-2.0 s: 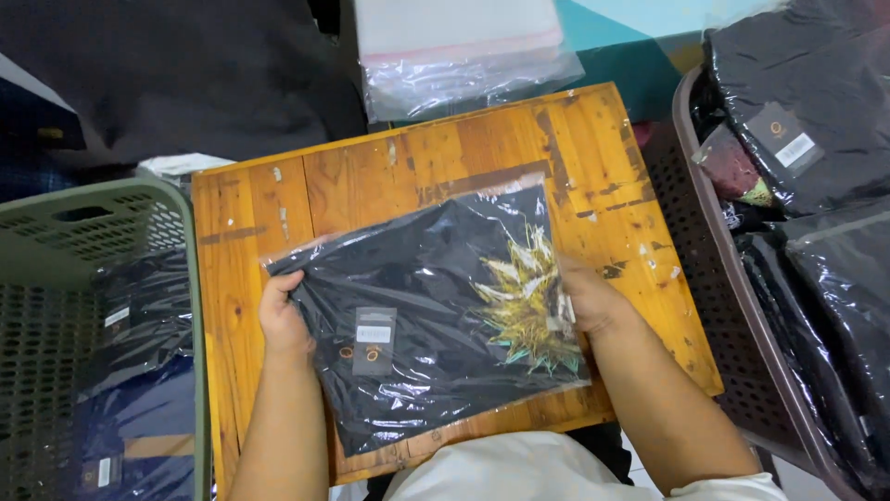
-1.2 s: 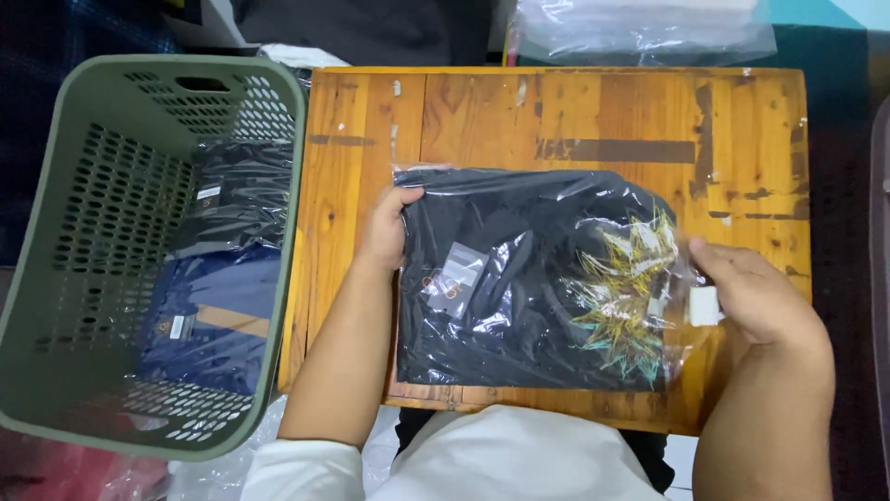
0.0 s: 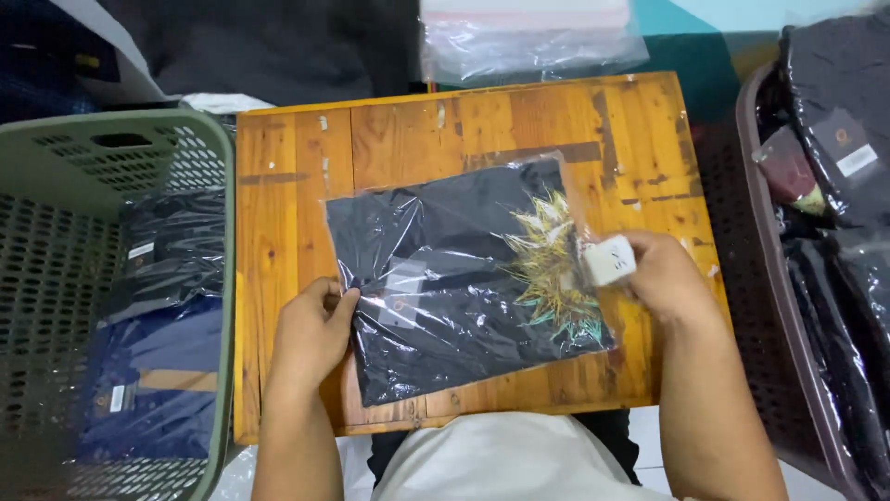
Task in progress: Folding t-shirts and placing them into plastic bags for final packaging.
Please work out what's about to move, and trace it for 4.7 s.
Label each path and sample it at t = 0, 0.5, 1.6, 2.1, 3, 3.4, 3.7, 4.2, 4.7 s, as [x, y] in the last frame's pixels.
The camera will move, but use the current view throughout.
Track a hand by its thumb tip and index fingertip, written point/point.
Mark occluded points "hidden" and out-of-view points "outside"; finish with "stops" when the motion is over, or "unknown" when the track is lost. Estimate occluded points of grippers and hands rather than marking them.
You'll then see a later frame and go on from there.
black t-shirt with sunflower print: [466, 281] [471, 273] [514, 222] stops
clear plastic bag with white label: [470, 278] [472, 274] [229, 348] [361, 412] outside [210, 500] hidden hidden hidden
left hand: [359, 294]/[354, 300] [342, 281]/[346, 294] [41, 446]/outside outside/[346, 362] outside outside outside [275, 445]/[254, 452] [243, 472]/[224, 481]
right hand: [608, 277]/[598, 242] [599, 268]/[581, 252] [466, 362]/[459, 250] [380, 436]/[357, 386] outside [239, 475]/[208, 453] outside [117, 421]/[118, 410] [187, 290]/[194, 279]

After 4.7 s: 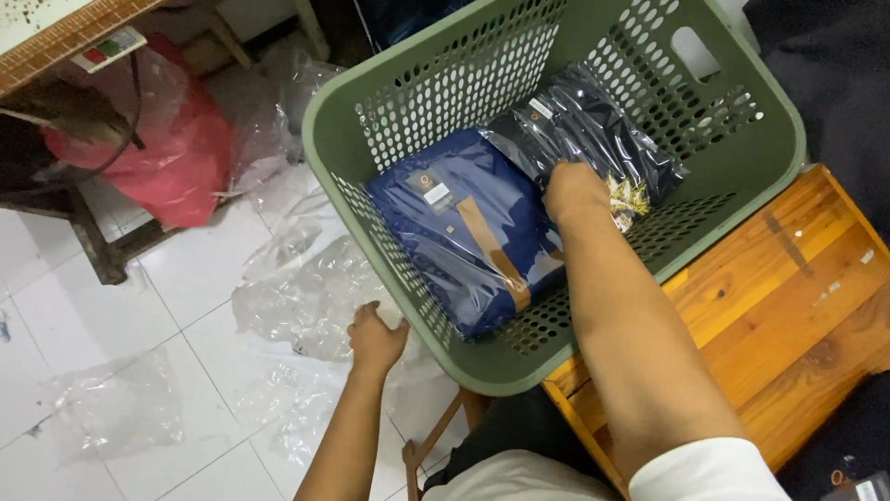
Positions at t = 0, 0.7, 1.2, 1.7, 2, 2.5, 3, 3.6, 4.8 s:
black t-shirt with sunflower print: [851, 452] [851, 452] [851, 452] [851, 452] [851, 452] [851, 452] [851, 452] [849, 484] outside
bagged black sunflower t-shirt: [587, 146] [547, 178] [483, 227] [483, 222] [488, 223] [485, 221] [488, 203] stops
left hand: [404, 324]/[378, 306] [412, 235]/[419, 232] [400, 253]/[403, 225] [412, 254]/[415, 227] [448, 249]/[452, 228] [503, 278]/[518, 260] outside [845, 442]/outside [855, 405]/[871, 398]
right hand: [563, 190]/[564, 184] [511, 187]/[519, 180] [436, 296]/[434, 242] [465, 340]/[451, 274] [454, 327]/[450, 272] [487, 328]/[492, 334] [812, 472]/[803, 429] outside outside

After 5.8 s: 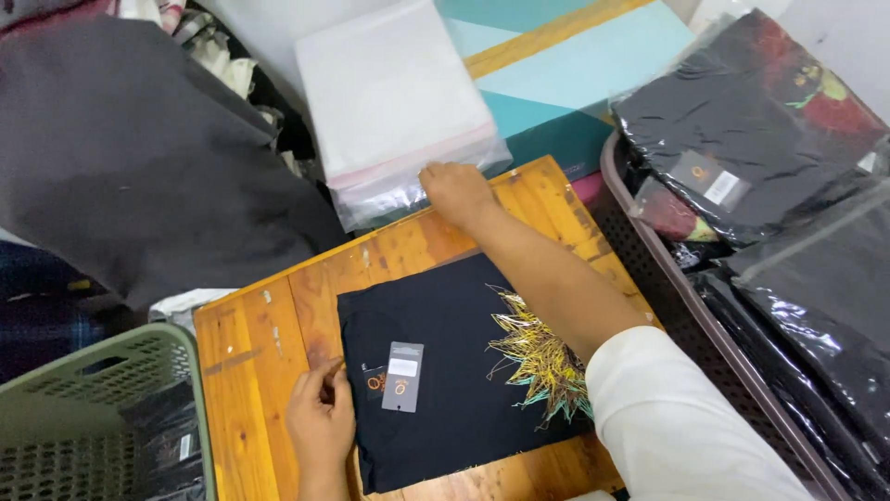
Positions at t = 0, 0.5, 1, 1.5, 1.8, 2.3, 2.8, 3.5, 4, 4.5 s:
black t-shirt with sunflower print: [466, 373] [466, 373] [466, 373] [466, 373] [466, 373] [466, 373] [466, 373] [471, 375] [479, 389] [479, 393]
clear plastic packaging bag: hidden [402, 113] [424, 250] [409, 367] [428, 445] [361, 445] [351, 387] [310, 354] [303, 350] [276, 350]
left hand: [338, 375]/[343, 361] [342, 377]/[348, 365] [395, 385]/[333, 348] [344, 485]/[359, 475] outside/[347, 494] outside/[276, 500] [347, 466]/[319, 423] [351, 398]/[324, 369] [356, 411]/[355, 378] [328, 423]/[332, 396]
right hand: [444, 188]/[435, 187] [449, 190]/[455, 194] [390, 360]/[401, 355] outside/[403, 442] [493, 381]/[488, 339] [366, 362]/[339, 319] [336, 345]/[310, 332] [459, 317]/[479, 280] [425, 315]/[424, 262] [452, 315]/[440, 325]

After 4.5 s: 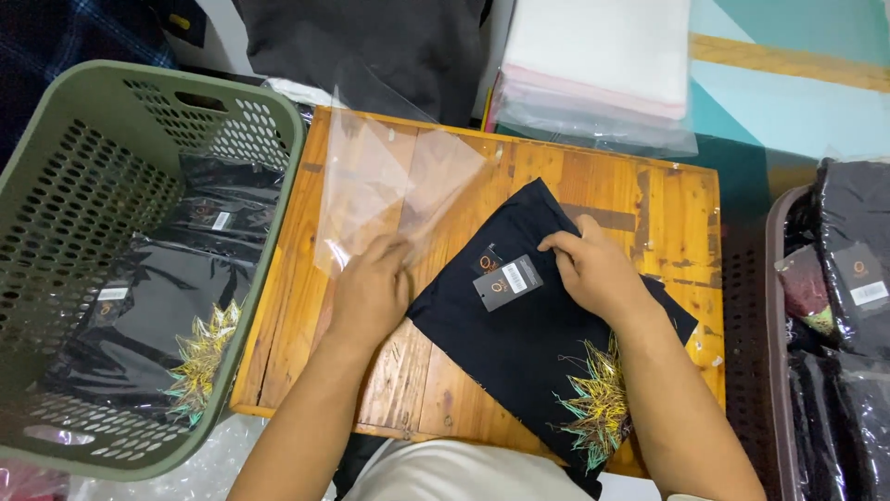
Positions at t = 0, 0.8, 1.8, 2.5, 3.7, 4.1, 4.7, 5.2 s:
black t-shirt with sunflower print: [549, 327] [563, 330] [584, 358] [577, 339] [557, 326] [560, 334] [545, 336] [550, 338]
clear plastic packaging bag: [392, 181] [423, 186] [424, 195] [410, 196] [424, 189] [444, 190] [440, 191] [476, 196]
left hand: [400, 271]/[413, 252] [425, 319]/[456, 272] [481, 282]/[476, 277] [437, 279]/[454, 266] [454, 295]/[464, 250] [469, 294]/[500, 263] [496, 281]/[513, 263] [531, 283]/[532, 288]
right hand: [564, 250]/[545, 252] [575, 248]/[550, 243] [469, 340]/[517, 273] [549, 307]/[552, 300] [522, 298]/[523, 297] [502, 281]/[510, 279] [498, 276]/[498, 270] [491, 264]/[488, 255]

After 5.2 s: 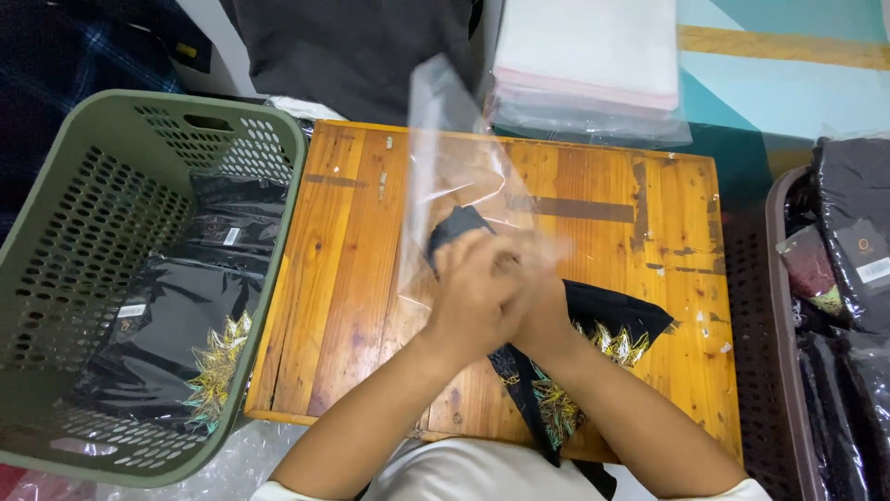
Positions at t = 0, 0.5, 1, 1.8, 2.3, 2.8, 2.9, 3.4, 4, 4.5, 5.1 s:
black t-shirt with sunflower print: [549, 331] [539, 316] [529, 298] [534, 299] [525, 301] [526, 297] [519, 296] [516, 279] [506, 281] [522, 284] [520, 282]
clear plastic packaging bag: [466, 195] [516, 198] [530, 201] [501, 181] [488, 172] [492, 171] [496, 165] [501, 173] [523, 177] [526, 175] [536, 164]
left hand: [525, 276]/[526, 281] [386, 290]/[352, 242] [466, 245]/[492, 224] [498, 293]/[450, 204] [437, 246]/[420, 212] [453, 255]/[459, 227] [456, 258]/[461, 225] [490, 271]/[452, 211] [447, 252]/[442, 208] [457, 244]/[434, 212] [474, 212]/[428, 186]
right hand: [488, 261]/[484, 253] [499, 263]/[509, 261] [507, 245]/[522, 244] [501, 230]/[513, 231] [494, 227]/[506, 224] [506, 215]/[517, 212] [512, 204]/[522, 204] [535, 254]/[548, 206] [559, 294]/[552, 261] [610, 208]/[622, 215] [568, 206]/[604, 202]

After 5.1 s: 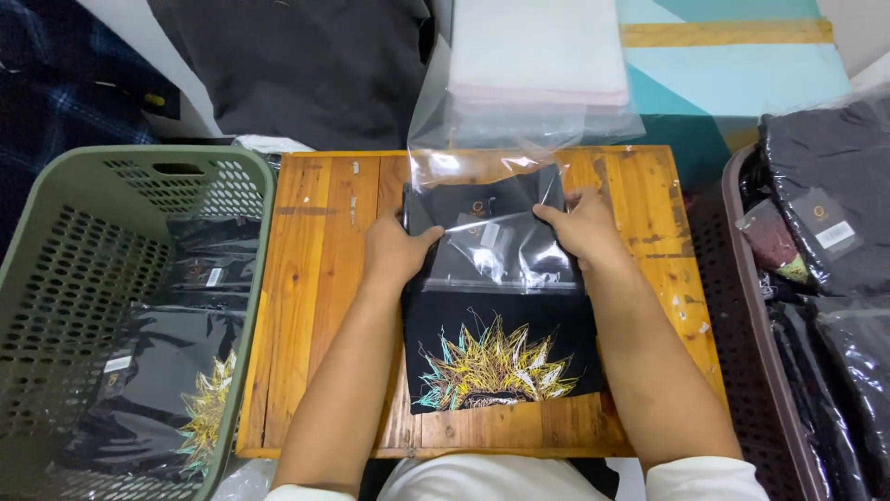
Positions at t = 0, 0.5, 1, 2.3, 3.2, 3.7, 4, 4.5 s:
black t-shirt with sunflower print: [498, 289] [496, 289] [501, 316] [478, 307] [479, 349] [475, 291] stops
clear plastic packaging bag: [498, 174] [489, 189] [505, 215] [477, 252] [477, 311] [471, 264] stops
left hand: [444, 227]/[398, 207] [419, 242]/[427, 225] [437, 256]/[435, 229] [398, 302]/[381, 274] [400, 377]/[383, 336] [412, 371]/[371, 272] [410, 373]/[392, 272] [408, 376]/[405, 289]
right hand: [533, 211]/[568, 202] [539, 214]/[558, 192] [549, 260]/[559, 240] [551, 292]/[564, 256] [560, 377]/[577, 324] [532, 346]/[571, 256] [534, 360]/[555, 260] [538, 377]/[543, 268]

